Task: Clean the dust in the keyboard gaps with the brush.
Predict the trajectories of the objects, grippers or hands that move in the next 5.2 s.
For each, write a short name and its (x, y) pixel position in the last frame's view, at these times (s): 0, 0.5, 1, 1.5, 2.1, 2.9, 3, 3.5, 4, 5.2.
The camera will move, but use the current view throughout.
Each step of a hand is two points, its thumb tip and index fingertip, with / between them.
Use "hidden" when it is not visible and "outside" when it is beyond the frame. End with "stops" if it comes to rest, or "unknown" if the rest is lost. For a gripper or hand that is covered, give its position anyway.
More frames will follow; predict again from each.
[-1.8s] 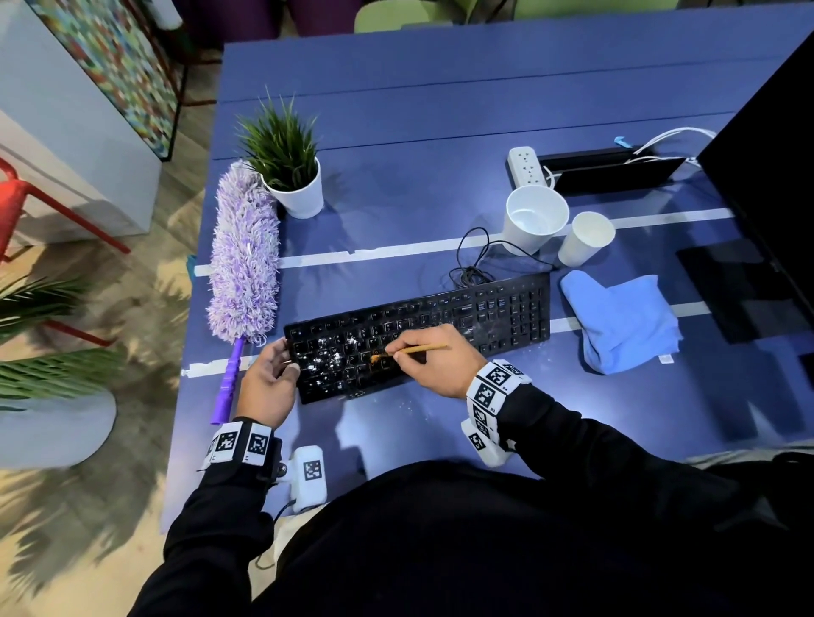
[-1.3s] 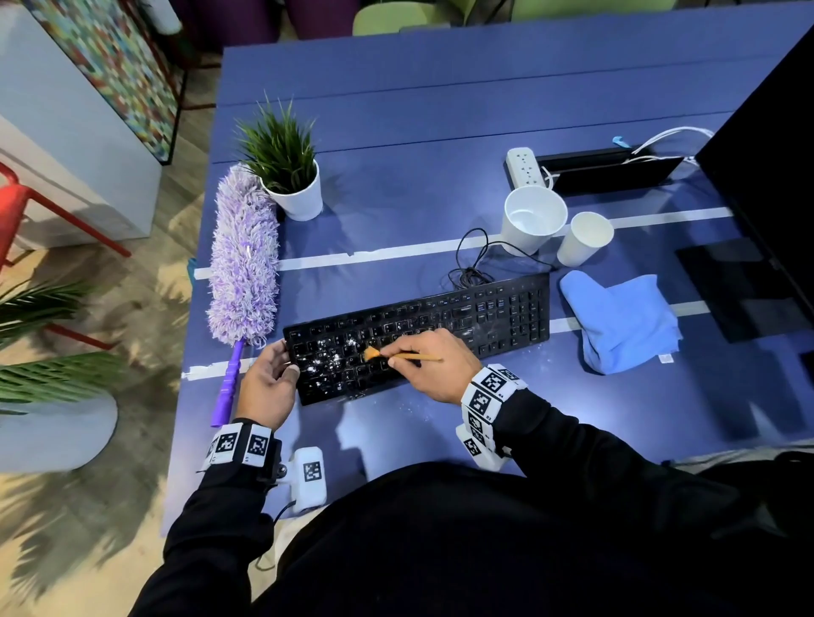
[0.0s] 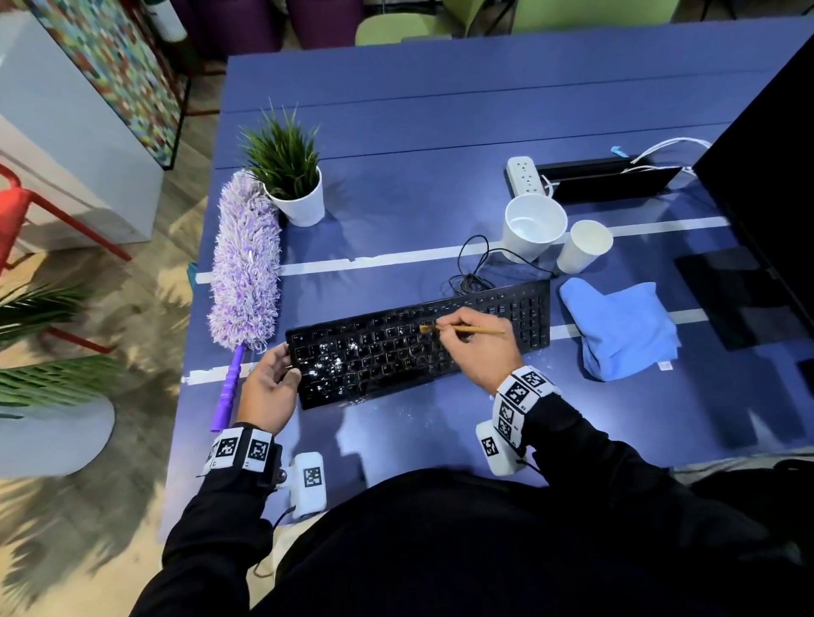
small wooden-handled brush: (460, 328) (442, 343) (448, 343) (450, 346) (435, 363) (431, 365) (424, 368) (410, 385) (404, 362) (384, 361)
right hand: (445, 330)/(438, 326) (428, 345)/(422, 345) (436, 340)/(433, 347) (443, 345)/(439, 354) (430, 362)/(427, 366) (418, 366)/(413, 368) (409, 370)/(402, 372) (397, 384)/(384, 384) (390, 362)/(380, 362) (370, 357)/(359, 355)

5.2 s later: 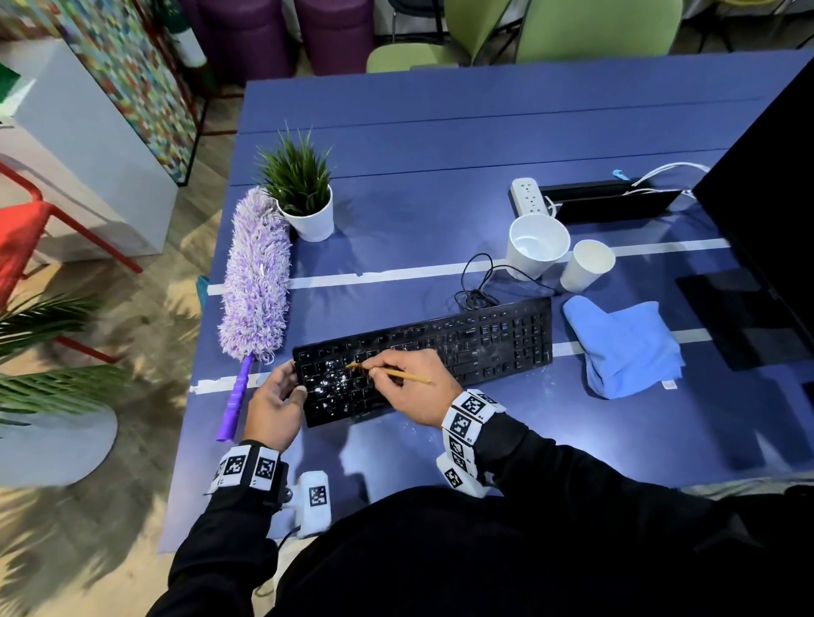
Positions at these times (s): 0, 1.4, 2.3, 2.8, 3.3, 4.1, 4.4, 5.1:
small wooden-handled brush: (390, 373) (435, 357) (431, 356) (434, 354) (443, 366) (445, 362) (450, 357) (419, 368)
right hand: (377, 368)/(366, 366) (423, 352)/(417, 358) (419, 353)/(412, 357) (422, 349)/(415, 354) (432, 363)/(426, 366) (433, 358)/(425, 363) (436, 354)/(427, 356) (405, 363)/(398, 364)

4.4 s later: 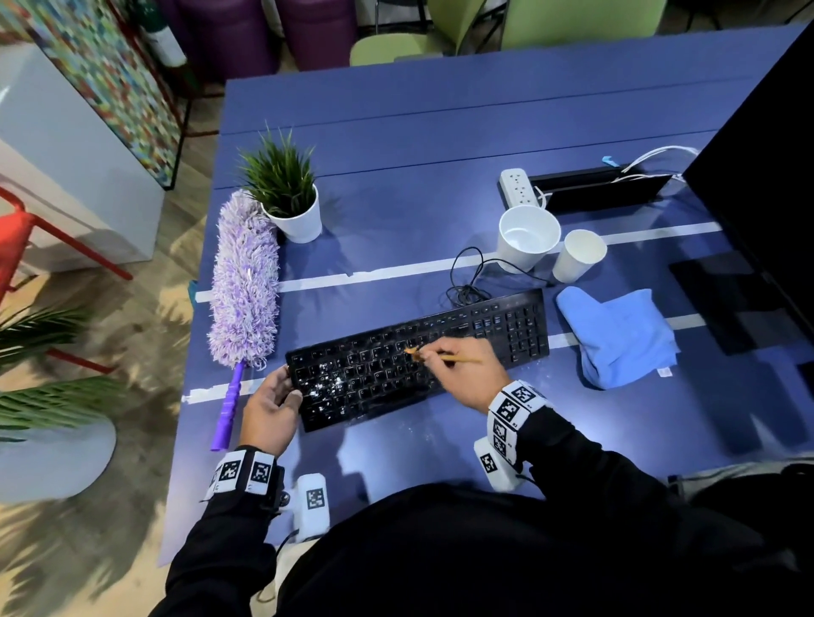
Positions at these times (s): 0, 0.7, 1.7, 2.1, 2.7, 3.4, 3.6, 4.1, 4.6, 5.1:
small wooden-handled brush: (443, 356) (411, 369) (393, 365) (374, 377) (366, 388) (355, 388) (353, 387) (378, 390) (357, 394) (349, 398)
left hand: (295, 396)/(293, 368) (297, 396)/(293, 368) (296, 397)/(299, 368) (299, 402)/(304, 376) stops
right hand: (428, 354)/(419, 356) (397, 365)/(390, 366) (378, 364)/(371, 367) (360, 376)/(353, 381) (349, 387)/(341, 391) (343, 390)/(341, 392) (338, 389)/(338, 391) (366, 391)/(365, 392) (346, 395)/(344, 397) (336, 401)/(333, 404)

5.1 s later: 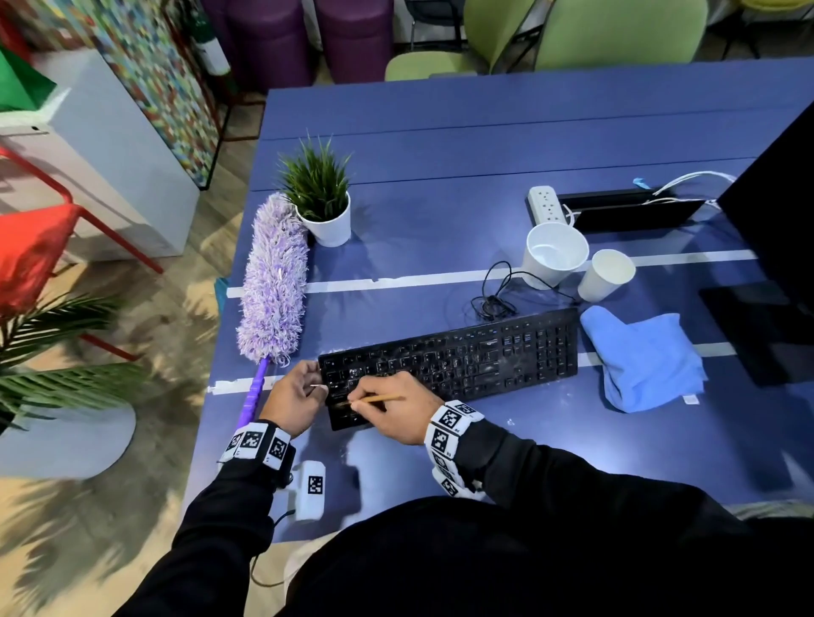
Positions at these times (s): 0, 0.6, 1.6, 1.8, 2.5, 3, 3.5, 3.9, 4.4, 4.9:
small wooden-handled brush: (370, 399) (379, 404) (361, 421) (373, 419) (407, 395) (394, 408) (380, 415) (379, 422) (405, 398) (409, 390)
right hand: (358, 401)/(355, 405) (369, 406)/(368, 410) (351, 418)/(342, 419) (363, 420)/(353, 422) (395, 398)/(392, 401) (383, 412)/(377, 416) (371, 417)/(365, 421) (367, 422)/(359, 427) (394, 398)/(387, 403) (401, 390)/(398, 393)

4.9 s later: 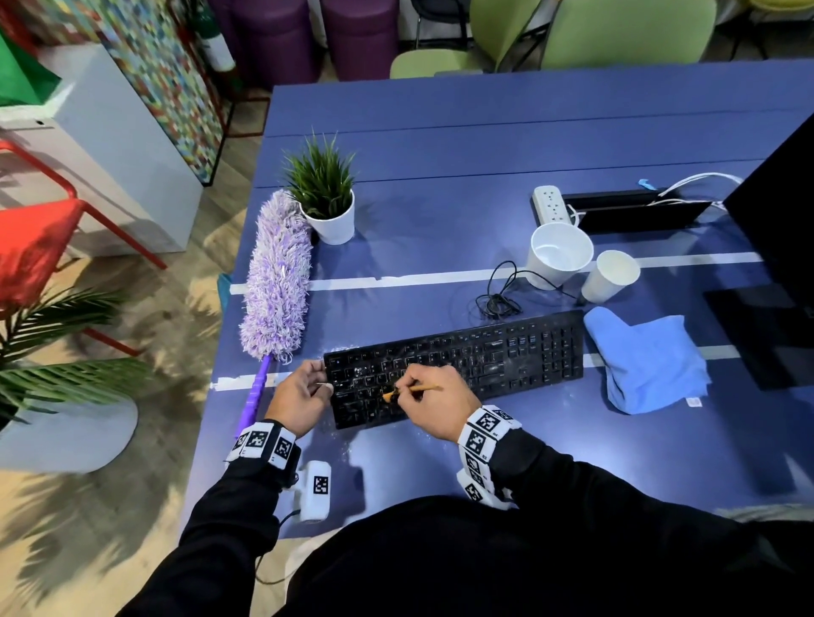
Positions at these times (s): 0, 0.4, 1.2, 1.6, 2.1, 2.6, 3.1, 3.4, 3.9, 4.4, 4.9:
small wooden-handled brush: (412, 389) (414, 387) (409, 384) (423, 383) (416, 394) (415, 410) (399, 389) (397, 390) (390, 395) (395, 393) (374, 410)
right hand: (404, 389)/(401, 392) (402, 389)/(397, 391) (402, 385)/(394, 388) (415, 384)/(416, 391) (404, 395)/(400, 400) (404, 407)/(398, 413) (388, 387)/(381, 391) (388, 387)/(382, 390) (382, 393)/(373, 393) (389, 392)/(380, 393) (360, 411)/(349, 411)

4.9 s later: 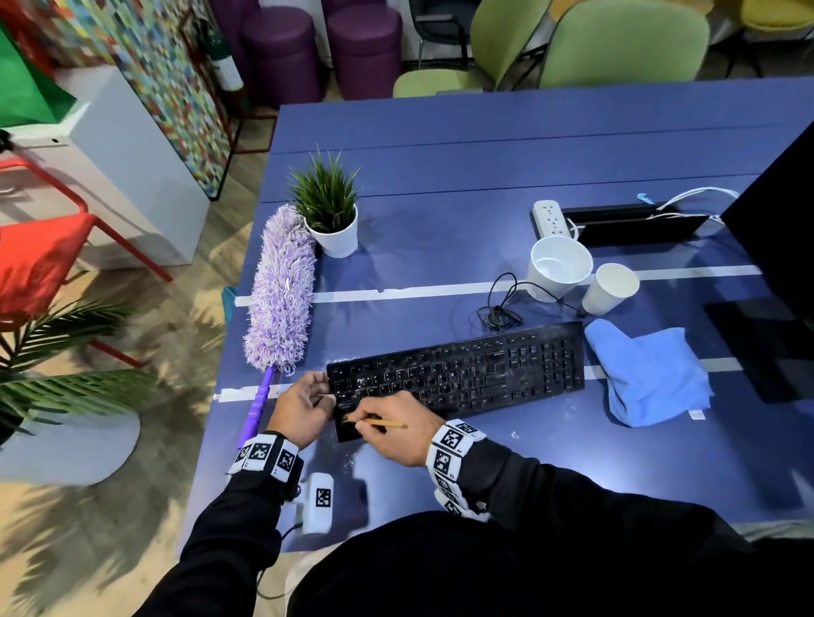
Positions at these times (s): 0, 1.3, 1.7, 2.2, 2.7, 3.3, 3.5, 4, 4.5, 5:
small wooden-handled brush: (375, 421) (400, 393) (374, 398) (380, 405) (394, 405) (384, 409) (379, 412) (401, 391) (407, 399) (411, 396)
left hand: (329, 401)/(333, 384) (332, 403)/(335, 386) (332, 404)/(338, 382) (339, 382)/(335, 381) (338, 383)/(336, 378) (340, 385)/(335, 379) (340, 384)/(336, 377) (337, 381)/(333, 378) stops
right hand: (361, 422)/(351, 422) (388, 392)/(384, 394) (359, 397)/(353, 397) (366, 403)/(360, 403) (382, 405)/(376, 405) (371, 410)/(365, 409) (366, 413)/(358, 412) (390, 388)/(385, 391) (395, 395)/(392, 402) (401, 394)/(397, 399)

